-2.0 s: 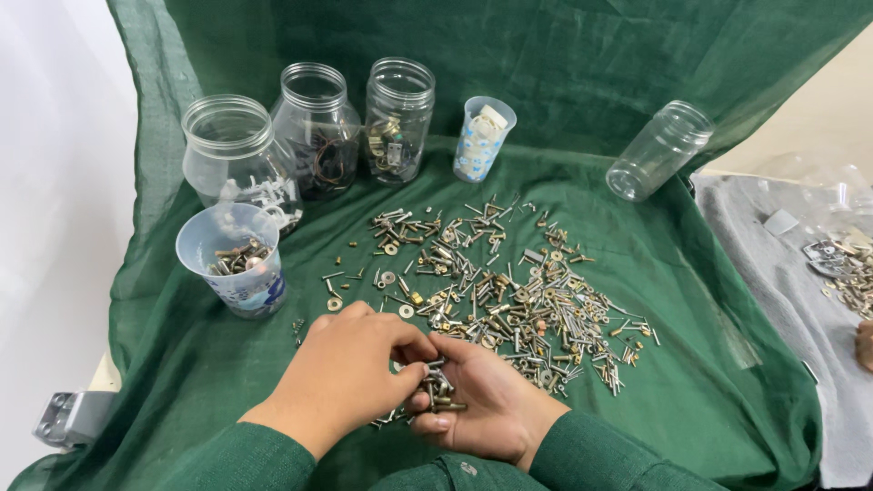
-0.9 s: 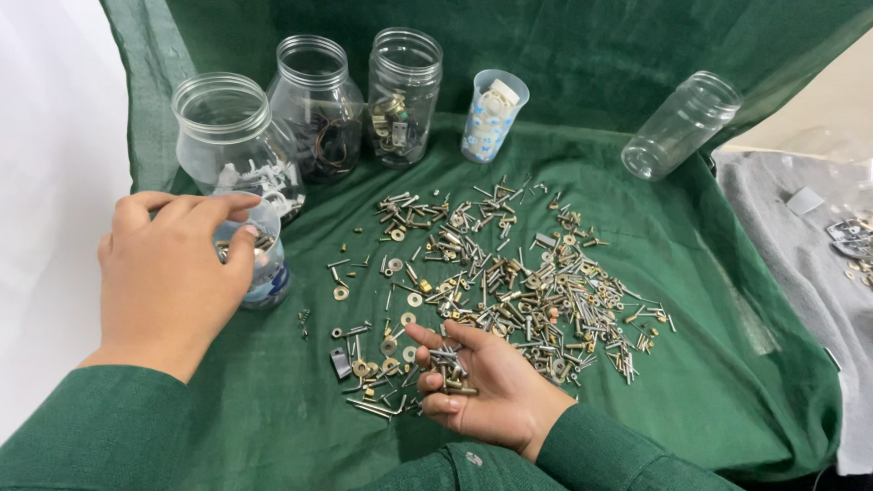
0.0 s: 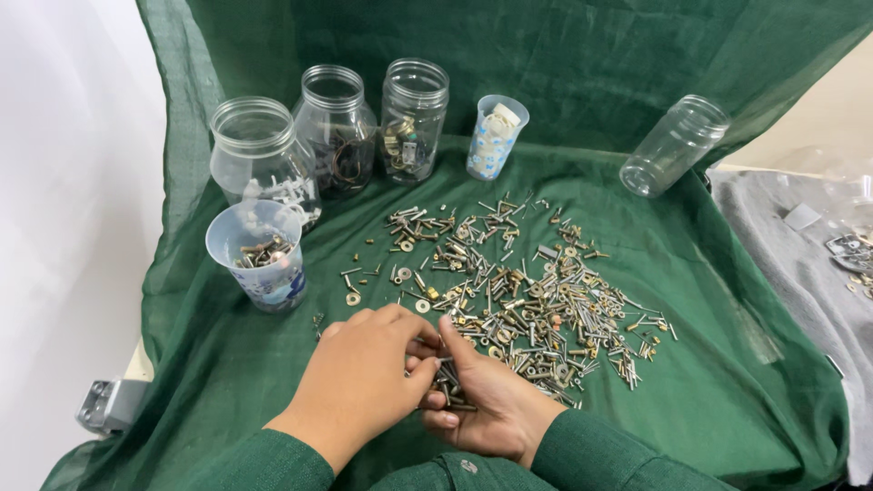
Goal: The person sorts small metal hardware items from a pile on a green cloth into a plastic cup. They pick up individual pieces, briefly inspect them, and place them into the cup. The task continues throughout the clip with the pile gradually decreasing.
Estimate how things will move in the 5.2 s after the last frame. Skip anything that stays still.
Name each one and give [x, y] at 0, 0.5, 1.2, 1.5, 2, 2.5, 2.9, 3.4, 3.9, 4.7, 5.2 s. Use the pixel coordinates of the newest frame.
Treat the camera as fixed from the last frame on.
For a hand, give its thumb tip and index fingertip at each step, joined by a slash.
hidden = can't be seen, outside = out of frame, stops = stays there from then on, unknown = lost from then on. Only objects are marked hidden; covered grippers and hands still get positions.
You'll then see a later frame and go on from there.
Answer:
handful of metal bolts: [449, 383] [448, 376] [459, 383] [458, 382] [451, 394] [445, 422] [445, 411] [445, 398] [443, 393] [449, 401] [459, 406]
left hand: [432, 365]/[429, 344] [424, 341]/[418, 332] [274, 255]/[272, 249] [285, 250]/[273, 232] [439, 351]/[447, 328] [447, 381]/[439, 372] [422, 375]/[421, 374] [294, 225]/[290, 222] [234, 224]/[230, 219] [434, 361]/[447, 344] [435, 376]/[442, 363]
right hand: [447, 320]/[413, 350] [446, 327]/[430, 351] [448, 344]/[419, 351] [450, 341]/[418, 348] [446, 348]/[430, 363] [419, 394]/[420, 399] [407, 403]/[406, 411] [419, 368]/[399, 382] [428, 368]/[391, 376] [440, 365]/[434, 382] [450, 376]/[446, 399]

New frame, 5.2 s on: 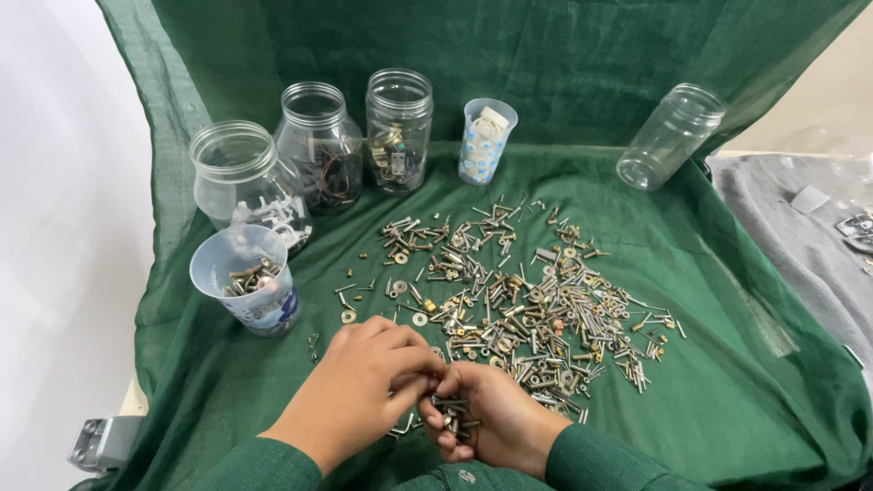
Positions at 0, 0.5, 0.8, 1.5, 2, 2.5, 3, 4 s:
handful of metal bolts: [453, 416] [459, 416] [459, 420] [454, 426] [446, 408] [446, 397] [457, 400] [453, 407]
short silver bolt: hidden hidden hidden hidden hidden [431, 367] [234, 241] hidden
left hand: [425, 388]/[432, 374] [416, 395]/[420, 385] [413, 409]/[424, 392] [413, 414]/[421, 399] [416, 390]/[425, 380] [418, 371]/[411, 359] [231, 248]/[221, 243] [429, 386]/[431, 373]
right hand: [443, 385]/[440, 409] [434, 376]/[451, 415] [434, 380]/[436, 414] [436, 338]/[404, 409] [447, 322]/[420, 388] [451, 319]/[417, 377] [446, 339]/[423, 381] [449, 330]/[418, 379]

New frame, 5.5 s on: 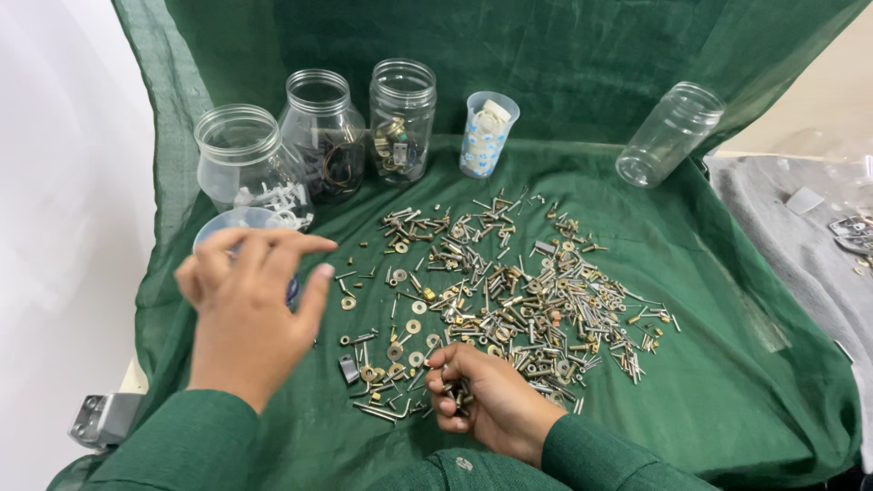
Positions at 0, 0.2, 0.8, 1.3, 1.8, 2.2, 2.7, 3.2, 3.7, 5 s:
handful of metal bolts: [460, 396] [454, 393] [449, 388] [454, 370] [456, 365] [458, 364] [475, 353] [489, 354] [488, 363] [465, 366]
thick silver bolt: hidden hidden hidden [440, 331] [311, 243] hidden hidden hidden hidden hidden
left hand: [323, 274]/[324, 254] [402, 328]/[407, 310] [435, 376]/[438, 353] [426, 339]/[419, 322] [302, 265]/[293, 256] [280, 266]/[267, 245] [447, 350]/[457, 326] [459, 352]/[460, 323] [440, 333]/[437, 315] [455, 354]/[451, 331]
right hand: [447, 371]/[434, 366] [444, 369]/[427, 364] [447, 349]/[413, 354] [461, 319]/[430, 336] [466, 319]/[434, 334] [465, 323]/[432, 333] [480, 308]/[449, 308] [495, 313]/[447, 295] [492, 317]/[448, 296] [456, 331]/[432, 322]

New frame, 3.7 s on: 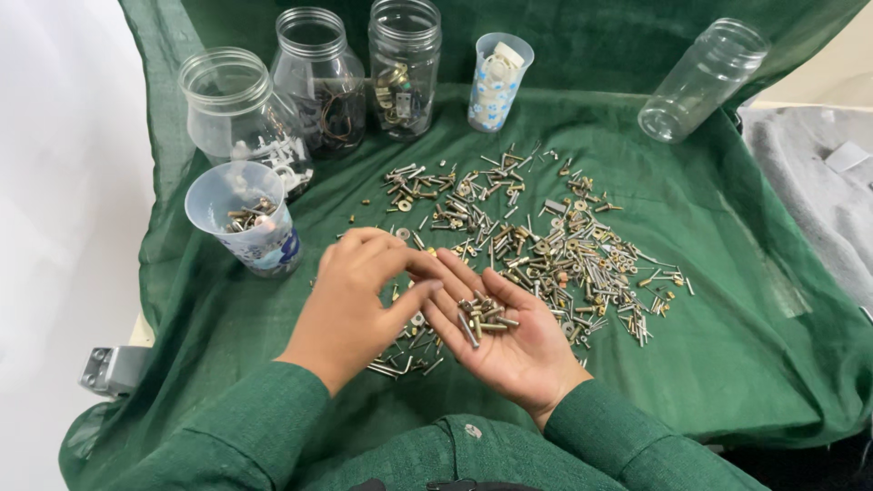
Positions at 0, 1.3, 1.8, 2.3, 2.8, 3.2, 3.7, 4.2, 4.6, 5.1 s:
handful of metal bolts: [483, 318] [459, 321] [454, 322] [458, 327] [475, 325] [474, 341] [478, 349] [471, 350] stops
left hand: [431, 286]/[429, 268] [449, 308]/[446, 286] [432, 299]/[429, 290] [312, 194]/[305, 182] [193, 215]/[195, 199] [313, 328]/[314, 308] [400, 358]/[398, 322] [357, 320]/[342, 299] [364, 281]/[363, 262] [387, 226]/[374, 194]
right hand: [488, 272]/[442, 249] [452, 285]/[426, 275] [451, 290]/[423, 285] [466, 297]/[444, 287] [481, 300]/[462, 296] [484, 310]/[474, 307] [489, 316]/[463, 318] [482, 313]/[437, 315] [482, 311]/[432, 313] [478, 306]/[428, 314]

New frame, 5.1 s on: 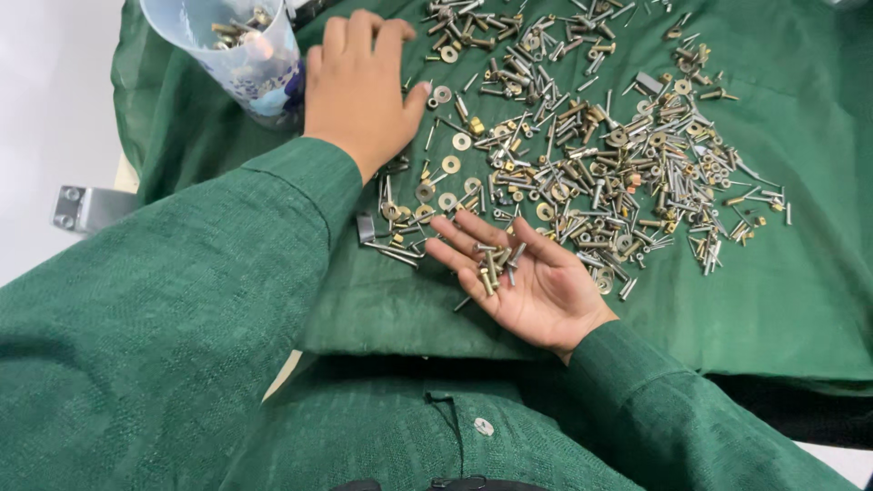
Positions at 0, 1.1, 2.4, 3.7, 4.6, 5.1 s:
handful of metal bolts: [496, 265] [510, 274] [501, 261] [507, 254] [495, 253] [501, 285]
left hand: [422, 91]/[410, 40] [399, 107]/[384, 97] [483, 262]/[486, 239] [244, 46]/[234, 38] [434, 171]/[447, 136] [494, 278]/[504, 240]
right hand: [520, 215]/[457, 213] [537, 227]/[493, 226] [521, 217]/[484, 218] [525, 218]/[493, 211] [504, 224]/[458, 208] [511, 232]/[490, 242]

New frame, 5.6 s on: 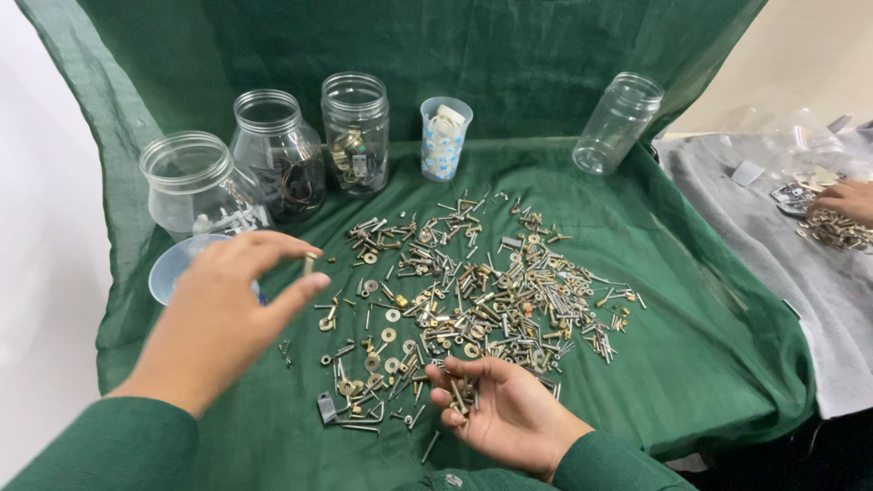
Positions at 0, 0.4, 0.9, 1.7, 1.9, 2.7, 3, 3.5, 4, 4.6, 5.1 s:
handful of metal bolts: [461, 394] [462, 390] [461, 393] [447, 409] [449, 407] [448, 399] [451, 398] [458, 397] [451, 407] [434, 404] [429, 394]
small metal bolt: hidden hidden hidden hidden hidden hidden hidden hidden hidden [429, 378] [222, 239]
left hand: [315, 288]/[302, 262] [239, 270]/[216, 254] [376, 314]/[372, 306] [444, 397]/[443, 387] [443, 397]/[436, 390] [261, 260]/[261, 259] [237, 272]/[232, 270] [225, 277]/[216, 270] [437, 374]/[449, 359] [411, 379]/[407, 365] [213, 250]/[202, 249]
right hand: [464, 363]/[446, 366] [463, 361]/[447, 363] [463, 353]/[446, 363] [461, 346]/[435, 367] [457, 348]/[426, 362] [461, 347]/[420, 362] [461, 350]/[424, 364] [467, 360]/[431, 357] [458, 392]/[439, 374] [449, 392]/[403, 365] [431, 368]/[410, 353]

